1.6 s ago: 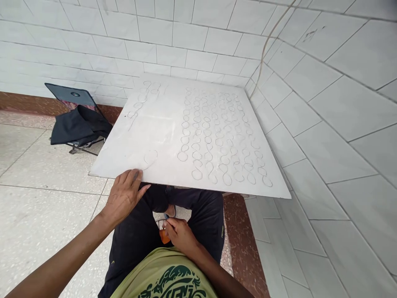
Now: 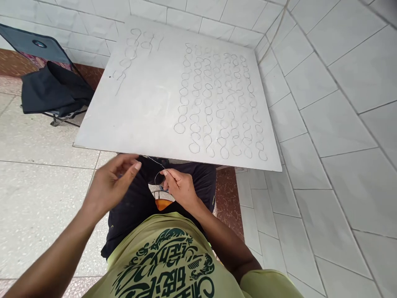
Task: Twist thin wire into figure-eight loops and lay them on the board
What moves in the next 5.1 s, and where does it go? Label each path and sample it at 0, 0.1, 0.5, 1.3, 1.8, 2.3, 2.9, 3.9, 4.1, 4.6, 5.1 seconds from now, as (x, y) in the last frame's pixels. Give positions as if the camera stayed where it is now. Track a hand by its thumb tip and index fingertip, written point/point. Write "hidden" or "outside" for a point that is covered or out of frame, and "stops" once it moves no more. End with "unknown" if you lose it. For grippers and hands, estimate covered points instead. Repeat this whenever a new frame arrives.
thin metal wire: (159, 169) (160, 169) (163, 173) (156, 171) (152, 179) (154, 179) (152, 182) (162, 194) (159, 192) stops
left hand: (141, 166)/(140, 157) (152, 177)/(152, 170) (162, 189)/(165, 189) (156, 178)/(157, 175) (152, 177)/(156, 179) (146, 178)/(154, 176) (154, 184)/(156, 186) (164, 201)/(164, 209) (162, 198)/(161, 205) (159, 196)/(159, 201) (160, 195)/(159, 203)
right hand: (165, 173)/(159, 176) (165, 172)/(158, 175) (163, 170)/(156, 175) (162, 181)/(160, 187) (157, 185)/(158, 191) (159, 180)/(160, 187) (157, 184)/(156, 191) (155, 183)/(156, 185) (159, 183)/(157, 178) (155, 189)/(159, 185) (156, 182)/(159, 182)

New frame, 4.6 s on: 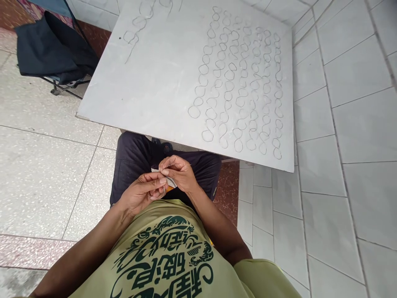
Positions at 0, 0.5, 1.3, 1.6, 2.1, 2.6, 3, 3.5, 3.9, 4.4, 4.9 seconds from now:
thin metal wire: (165, 178) (166, 177) (167, 172) (168, 174) (164, 166) (154, 164) (154, 162) (150, 169) (152, 167) (153, 166) (155, 164)
left hand: (166, 181)/(165, 185) (167, 180)/(165, 188) (168, 181)/(166, 190) (166, 181)/(165, 189) (165, 174)/(166, 179) (152, 159)/(157, 160) (149, 160)/(155, 166) (147, 170)/(152, 176) (150, 164)/(157, 171) (155, 168)/(156, 179) (157, 170)/(159, 163)
right hand: (163, 172)/(166, 169) (164, 166)/(166, 166) (173, 159)/(160, 159) (176, 160)/(167, 152) (175, 158)/(165, 151) (162, 172)/(162, 184) (163, 172)/(169, 184) (161, 177)/(169, 187) (159, 174)/(163, 183) (163, 162)/(155, 163) (166, 166)/(162, 165)

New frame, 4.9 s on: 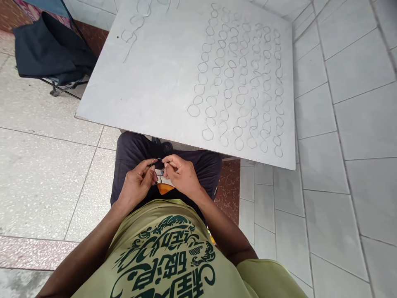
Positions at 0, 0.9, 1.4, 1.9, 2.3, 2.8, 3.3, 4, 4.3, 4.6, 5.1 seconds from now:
left hand: (158, 170)/(160, 162) (153, 170)/(156, 162) (155, 172)/(159, 165) (156, 171)/(160, 165) (149, 162)/(156, 162) (152, 161)/(159, 176) (153, 166)/(154, 176) (150, 166)/(152, 173) (149, 166)/(153, 175) (150, 167)/(151, 175) (153, 166)/(151, 179)
right hand: (167, 166)/(162, 164) (161, 168)/(160, 168) (163, 167)/(161, 167) (162, 165)/(158, 169) (166, 160)/(162, 160) (165, 162)/(162, 159) (162, 164)/(156, 156) (159, 166)/(156, 162) (161, 165)/(159, 157) (164, 173)/(157, 165) (164, 177)/(164, 178)

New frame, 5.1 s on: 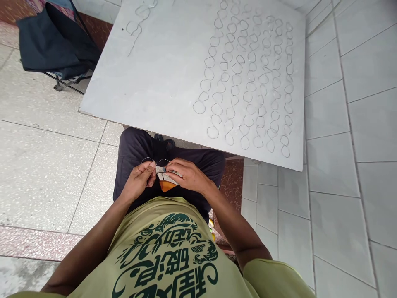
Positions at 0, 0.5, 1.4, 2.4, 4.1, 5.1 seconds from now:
thin metal wire: (156, 165) (159, 165) (162, 164) (166, 157) outside outside
left hand: (156, 163)/(154, 176) (159, 166)/(160, 178) (163, 165)/(163, 168) (157, 161)/(160, 147) (203, 3)/(200, 14) outside
right hand: (167, 174)/(166, 175) (166, 171)/(166, 173) (168, 169)/(166, 171) (178, 158)/(173, 155) unknown

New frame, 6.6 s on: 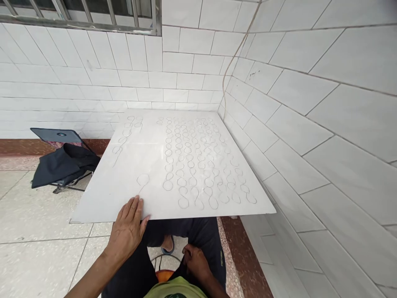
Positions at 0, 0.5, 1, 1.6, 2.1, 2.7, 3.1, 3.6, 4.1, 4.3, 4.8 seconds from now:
thin metal wire: (143, 184) (145, 196) (146, 198) (149, 205) (151, 241) (160, 234) (152, 239) (150, 239) (151, 239) (152, 239) (153, 244)
left hand: (146, 218)/(147, 198) (126, 231)/(143, 215) (126, 232)/(144, 218) (131, 233)/(142, 223) (130, 256)/(133, 251) (141, 245)/(141, 231) (149, 241)/(154, 245) (149, 245)/(151, 239) (150, 247)/(151, 240) (151, 248)/(151, 241) (151, 249)/(153, 247)
right hand: (185, 252)/(182, 256) (174, 257)/(170, 263) (171, 253)/(166, 258) (167, 252)/(162, 256) (161, 239)/(163, 219) (163, 234)/(162, 247) (156, 244)/(157, 251) (161, 240)/(158, 239) (160, 245)/(154, 246) (160, 246)/(155, 247) (157, 253)/(153, 252)

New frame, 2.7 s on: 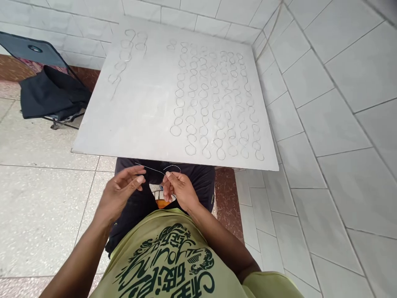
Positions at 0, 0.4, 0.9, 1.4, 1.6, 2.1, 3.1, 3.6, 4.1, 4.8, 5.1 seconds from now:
thin metal wire: (163, 171) (154, 174) (152, 174) (153, 174) (154, 175) (155, 179) (155, 203) (152, 218) (156, 204) (154, 204) (155, 199)
left hand: (144, 177)/(143, 167) (153, 175)/(156, 179) (152, 178)/(153, 175) (153, 180)/(153, 175) (154, 181)/(154, 176) (154, 182)/(155, 181) (157, 207)/(156, 208) (152, 229)/(153, 228) (157, 209)/(158, 209) (157, 211)/(155, 211) (159, 205)/(160, 203)
right hand: (166, 171)/(164, 182) (159, 178)/(159, 184) (163, 176)/(160, 176) (162, 180)/(156, 180) (162, 181)/(156, 181) (159, 185)/(155, 185) (161, 194)/(159, 201) (162, 206)/(160, 214) (171, 188)/(164, 196) (162, 194)/(166, 201) (165, 188)/(169, 195)

